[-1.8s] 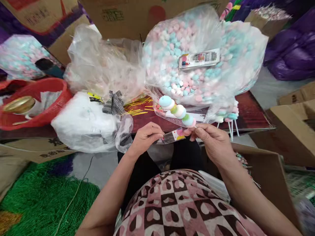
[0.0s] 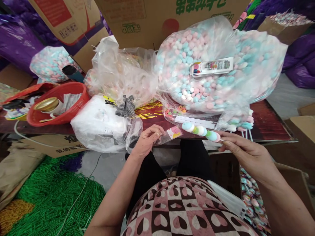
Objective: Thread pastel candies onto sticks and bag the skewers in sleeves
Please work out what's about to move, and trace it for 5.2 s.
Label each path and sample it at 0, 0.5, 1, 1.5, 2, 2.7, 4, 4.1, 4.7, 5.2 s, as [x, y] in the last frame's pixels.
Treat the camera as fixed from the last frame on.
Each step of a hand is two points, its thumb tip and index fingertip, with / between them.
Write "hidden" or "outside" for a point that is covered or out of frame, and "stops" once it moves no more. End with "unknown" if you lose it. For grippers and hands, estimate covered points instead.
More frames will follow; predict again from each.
pastel candy skewer: [202, 132] [202, 134] [203, 136] [203, 139] [201, 142] [191, 144] [165, 121] [167, 120] [159, 125] [161, 131]
clear printed sleeve: [169, 135] [172, 140] [173, 140] [172, 139] [172, 141] [179, 142] [155, 114] [152, 107] [147, 116] [150, 123]
left hand: [160, 134]/[159, 137] [162, 138]/[162, 140] [163, 137]/[163, 139] [163, 137]/[163, 139] [164, 137]/[164, 138] [175, 136]/[174, 136] [169, 120]/[168, 113] [164, 122]/[164, 110] [154, 119]/[162, 114] [140, 112]/[148, 113]
right hand: [223, 141]/[220, 149] [225, 144]/[220, 142] [225, 146]/[222, 142] [226, 147]/[222, 143] [224, 150]/[220, 148] [214, 150]/[209, 149] [183, 139]/[179, 139] [183, 139]/[179, 139] [178, 144]/[174, 146] [181, 145]/[178, 145]

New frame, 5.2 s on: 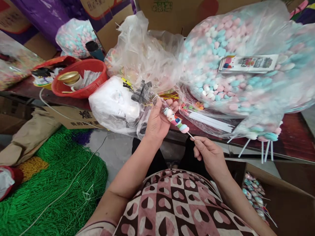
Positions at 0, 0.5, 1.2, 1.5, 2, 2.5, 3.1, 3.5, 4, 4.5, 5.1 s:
pastel candy skewer: [176, 121] [177, 122] [174, 119] [177, 123] [175, 125] [177, 118] [178, 117] [179, 116] [177, 117] [174, 119] [201, 128]
clear printed sleeve: [166, 111] [170, 110] [168, 109] [170, 111] [173, 123] [178, 119] [179, 117] [179, 117] [177, 117] [174, 118] [202, 128]
left hand: [159, 97]/[167, 100] [172, 104]/[176, 108] [169, 106]/[175, 105] [184, 120]/[187, 122] [175, 111]/[179, 112] [187, 126]/[190, 126] [189, 133]/[190, 140] [185, 131]/[186, 137] [192, 126]/[190, 116] [187, 131]/[183, 143] [199, 139]/[195, 144]
right hand: [195, 139]/[190, 139] [190, 139]/[186, 143] [188, 140]/[183, 143] [187, 138]/[183, 142] [185, 142]/[182, 146] [190, 137]/[186, 141] [191, 137]/[186, 141] [191, 137]/[188, 142] [186, 140]/[183, 146] [195, 138]/[191, 141] [196, 133]/[197, 125]

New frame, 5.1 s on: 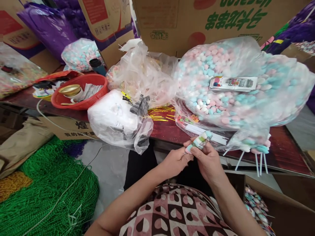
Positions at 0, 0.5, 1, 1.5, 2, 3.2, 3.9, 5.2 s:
pastel candy skewer: [198, 142] [184, 133] [139, 119] [142, 122] [146, 123] [168, 121] [180, 126] [176, 133]
clear printed sleeve: [199, 142] [184, 132] [139, 118] [142, 120] [146, 121] [169, 120] [180, 125] [176, 133]
single gold twist tie: hidden hidden hidden hidden [168, 121] [162, 132] [172, 140] [184, 117]
left hand: [196, 153]/[193, 158] [175, 142]/[175, 147] [142, 129]/[147, 135] [145, 129]/[149, 136] [148, 130]/[152, 136] [164, 131]/[166, 139] [172, 135]/[174, 146] [158, 131]/[178, 145]
right hand: [193, 147]/[194, 139] [174, 135]/[173, 133] [163, 120]/[162, 121] [167, 118]/[165, 120] [168, 119]/[168, 120] [167, 134]/[168, 138] [172, 138]/[175, 141] [187, 122]/[184, 126]

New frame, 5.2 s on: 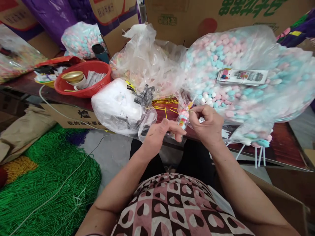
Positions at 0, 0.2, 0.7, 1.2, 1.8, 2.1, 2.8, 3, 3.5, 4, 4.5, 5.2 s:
pastel candy skewer: [183, 121] [173, 118] [171, 115] [197, 142] hidden hidden hidden hidden hidden hidden hidden hidden
clear printed sleeve: [183, 121] [173, 116] [171, 112] [198, 143] hidden hidden hidden hidden hidden hidden hidden hidden
single gold twist tie: [190, 106] [176, 130] [177, 131] [192, 136] hidden hidden hidden hidden hidden hidden hidden hidden
black and silver striped bundle: [145, 96] [145, 96] [145, 96] [145, 96] [145, 96] [145, 96] [145, 96] [145, 96] [141, 96] [128, 83] [134, 87] [128, 91]
left hand: [167, 117]/[184, 132] [162, 108]/[181, 123] [170, 115]/[177, 123] [189, 150]/[198, 155] [183, 128]/[186, 126] [185, 131]/[188, 129] [165, 116]/[165, 109] [159, 111]/[162, 107] [147, 100]/[145, 89] [124, 81]/[126, 73] [130, 88]/[132, 80] [138, 110]/[145, 110]
right hand: [193, 112]/[190, 116] [181, 125]/[178, 128] [181, 127]/[178, 131] [199, 133]/[196, 138] unknown

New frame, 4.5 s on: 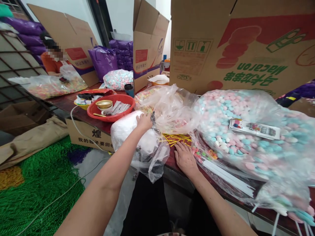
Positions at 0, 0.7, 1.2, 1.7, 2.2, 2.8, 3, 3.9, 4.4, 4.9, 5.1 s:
pile of gold twist ties: [177, 139] [174, 139] [180, 141] [182, 139] [182, 139] [178, 139] [179, 138] [185, 143] [182, 144] [190, 151] [191, 150]
plastic bag with white contents: [137, 142] [135, 138] [133, 136] [133, 136] [132, 136] [137, 138] stops
clear bag of orange and green candies: [165, 109] [165, 109] [165, 109] [165, 109] [165, 109] [164, 103] [165, 102] stops
left hand: [150, 121]/[152, 114] [153, 141]/[159, 142] [147, 135]/[149, 136] [148, 134]/[144, 134] [147, 134]/[145, 134] [159, 132]/[158, 134] [170, 135]/[162, 131] [175, 133]/[176, 130] [176, 135]/[176, 130] [184, 141]/[186, 140] [182, 139]/[182, 138]
right hand: [176, 150]/[174, 145] [177, 144]/[174, 140] [158, 142]/[154, 139] [176, 144]/[172, 141] [164, 135]/[160, 132] [174, 121]/[170, 122] [174, 122]/[170, 123] [191, 136]/[186, 134] [188, 145]/[183, 143] [203, 143]/[196, 138] [205, 151]/[197, 146]

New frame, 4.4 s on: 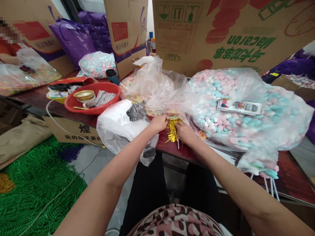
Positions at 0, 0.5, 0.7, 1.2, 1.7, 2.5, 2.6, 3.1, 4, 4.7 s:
pile of gold twist ties: [172, 129] [180, 135] [180, 134] [183, 135] [185, 140] [210, 136] stops
stack of printed sleeves: [239, 107] [239, 107] [239, 107] [239, 107] [239, 107] [239, 107] [239, 107] [234, 103] [229, 103] [202, 141]
left hand: [166, 121]/[166, 117] [174, 127]/[177, 125] [172, 125]/[173, 123] [179, 125]/[178, 122] [187, 125]/[188, 122] [175, 125]/[179, 118] [176, 127]/[180, 121] [183, 132]/[188, 128] [213, 128]/[204, 113] [210, 145]/[204, 133]
right hand: [178, 129]/[174, 128] [192, 126]/[185, 122] [194, 133]/[187, 129] [187, 127]/[184, 124] [195, 123]/[194, 118] [218, 116]/[211, 113] [234, 112]/[227, 105] [238, 109]/[235, 98] [229, 117]/[233, 99] [221, 139]/[213, 124]

